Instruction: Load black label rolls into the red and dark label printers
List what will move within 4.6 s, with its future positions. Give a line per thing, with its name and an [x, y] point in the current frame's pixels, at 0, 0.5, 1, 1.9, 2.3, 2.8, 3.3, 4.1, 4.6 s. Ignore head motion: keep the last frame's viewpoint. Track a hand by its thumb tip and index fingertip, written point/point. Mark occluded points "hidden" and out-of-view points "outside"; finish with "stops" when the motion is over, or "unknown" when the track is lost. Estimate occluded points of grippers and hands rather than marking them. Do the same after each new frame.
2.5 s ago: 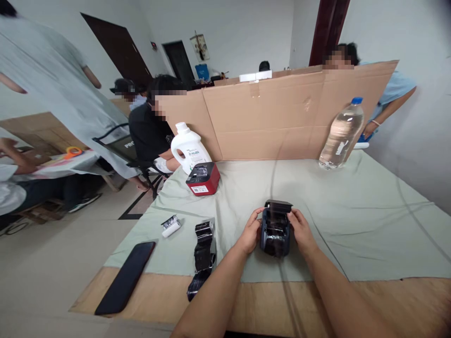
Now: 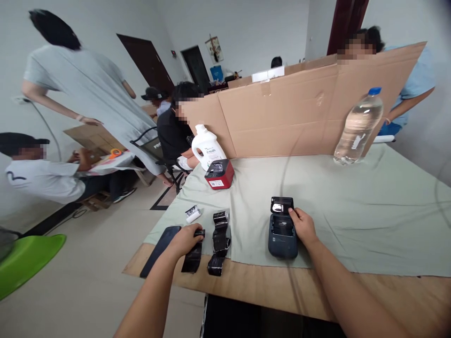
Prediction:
dark blue label printer: [283, 233] [282, 233] [283, 232] [282, 230] [283, 227] [282, 225] [279, 220] [289, 205] [349, 180]
black label roll: [221, 242] [221, 242] [264, 255] [281, 225] [283, 223] hidden hidden hidden hidden
left hand: [201, 236]/[203, 231] [219, 248]/[235, 236] [257, 258]/[263, 246] [278, 225]/[281, 218] [264, 204]/[269, 203] [265, 205]/[277, 208] [276, 214]/[271, 203] [270, 207]/[268, 203] [279, 216]/[276, 215]
right hand: [289, 208]/[294, 221] [289, 208]/[294, 221] [289, 208]/[294, 220] [288, 208]/[294, 220] [292, 208]/[291, 214] [299, 204]/[284, 204] [281, 214]/[284, 205] [296, 198]/[295, 200] [364, 176]/[369, 180]

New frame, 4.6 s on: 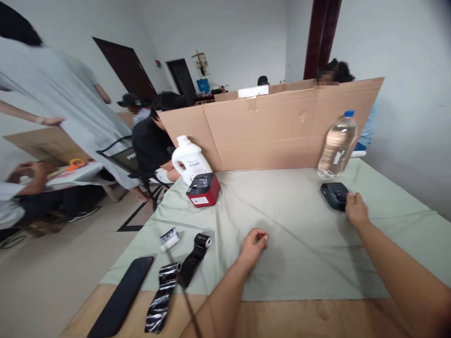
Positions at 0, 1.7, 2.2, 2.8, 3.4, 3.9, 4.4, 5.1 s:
red and black label printer: [203, 191] [276, 234] [274, 233] [273, 234] stops
black label roll with white core: hidden hidden hidden hidden [273, 232] [273, 232] [274, 230] [208, 237]
left hand: [271, 237]/[267, 236] [272, 248]/[258, 231] [258, 232]/[258, 218] [256, 239]/[251, 212] [256, 238]/[256, 216] [265, 224]/[269, 218] [276, 232]/[278, 228] [212, 237]/[216, 223]

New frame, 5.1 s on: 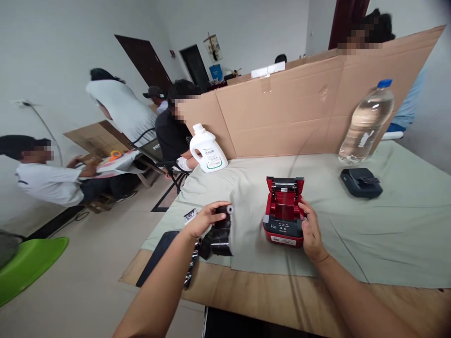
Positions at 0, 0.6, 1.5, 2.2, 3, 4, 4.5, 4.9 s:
black label roll with white core: [223, 216] [217, 225] [201, 219] stops
left hand: [226, 216]/[229, 205] [211, 224]/[224, 214] [281, 214]/[290, 209] [278, 193]/[277, 183] [262, 204]/[264, 197] [267, 217]/[264, 199] [266, 216]/[265, 199] [266, 213]/[265, 200]
right hand: [304, 220]/[299, 204] [303, 220]/[298, 206] [305, 220]/[298, 206] [296, 227]/[288, 222] [299, 227]/[298, 211] [298, 219]/[302, 199] [298, 218]/[302, 199] [308, 213]/[300, 199]

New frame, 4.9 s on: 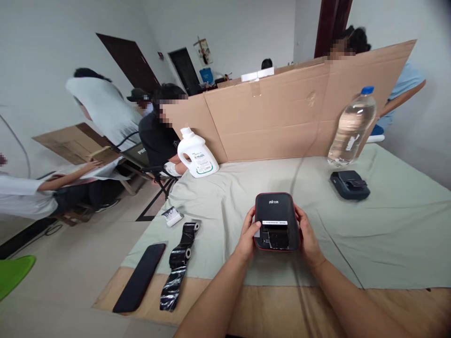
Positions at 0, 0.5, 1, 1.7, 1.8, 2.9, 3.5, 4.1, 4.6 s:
dark blue label printer: [350, 185] [350, 185] [350, 185] [350, 185] [344, 181] [273, 229] [278, 229] [277, 229] [283, 237]
red and black label printer: [276, 222] [222, 182] [214, 182] stops
left hand: [258, 221]/[257, 206] [213, 179]/[217, 176] [203, 179]/[200, 175] [265, 219]/[267, 219] [267, 220]/[269, 220] [275, 234]/[261, 205] [267, 226]/[266, 208] [266, 225]/[265, 208] [271, 230]/[273, 217]
right hand: [301, 219]/[293, 205] [284, 222]/[279, 219] [281, 223]/[277, 221] [307, 210]/[310, 201] [329, 188]/[342, 175] [279, 226]/[288, 208] [281, 225]/[287, 208] [286, 229]/[286, 209] [294, 214]/[294, 222]

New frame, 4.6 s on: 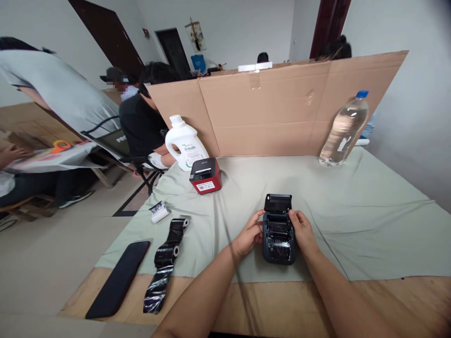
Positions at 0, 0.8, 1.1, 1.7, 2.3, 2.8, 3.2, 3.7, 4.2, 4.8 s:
dark blue label printer: [278, 234] [268, 236] [269, 236] [270, 237] [269, 238] [269, 238] [269, 238] [269, 236] [270, 236] [270, 240]
black label roll: [278, 228] [278, 228] [270, 232] [272, 234] [233, 238] [194, 246] stops
black label roll with white core: [179, 226] [179, 226] [179, 226] [179, 226] [179, 226] [180, 226] [182, 210] [269, 232] [272, 231] hidden
left hand: [265, 226]/[267, 213] [259, 218]/[260, 216] [269, 229]/[273, 224] [274, 233]/[276, 228] [237, 237]/[239, 226] [179, 228]/[190, 218] [183, 214]/[184, 203] [268, 243]/[273, 233] [269, 233]/[275, 223] [247, 210]/[252, 204]
right hand: [289, 210]/[288, 219] [280, 216]/[282, 228] [280, 215]/[281, 227] [280, 216]/[281, 227] [280, 217]/[281, 227] [280, 217]/[281, 227] [280, 217]/[281, 227] [280, 217]/[280, 226] [280, 216]/[280, 226] [284, 215]/[280, 224]

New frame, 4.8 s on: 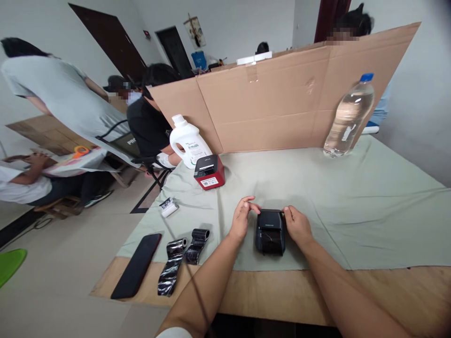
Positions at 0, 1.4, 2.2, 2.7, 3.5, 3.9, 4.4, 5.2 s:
dark blue label printer: [271, 231] [268, 231] [337, 170] [347, 168] stops
red and black label printer: [209, 173] [209, 173] [209, 173] [209, 173] [222, 175] [265, 210] [275, 212] [274, 213]
left hand: [247, 203]/[253, 198] [266, 217]/[264, 207] [264, 212]/[261, 214] [266, 214]/[263, 215] [231, 175]/[214, 169] [273, 221]/[256, 201] [291, 240]/[268, 211] [256, 223]/[263, 198]
right hand: [285, 207]/[282, 216] [274, 214]/[274, 207] [344, 170]/[343, 169] [313, 194]/[315, 191] [286, 210]/[286, 207] [282, 206]/[288, 191] [295, 199]/[286, 190] [280, 224]/[277, 213]

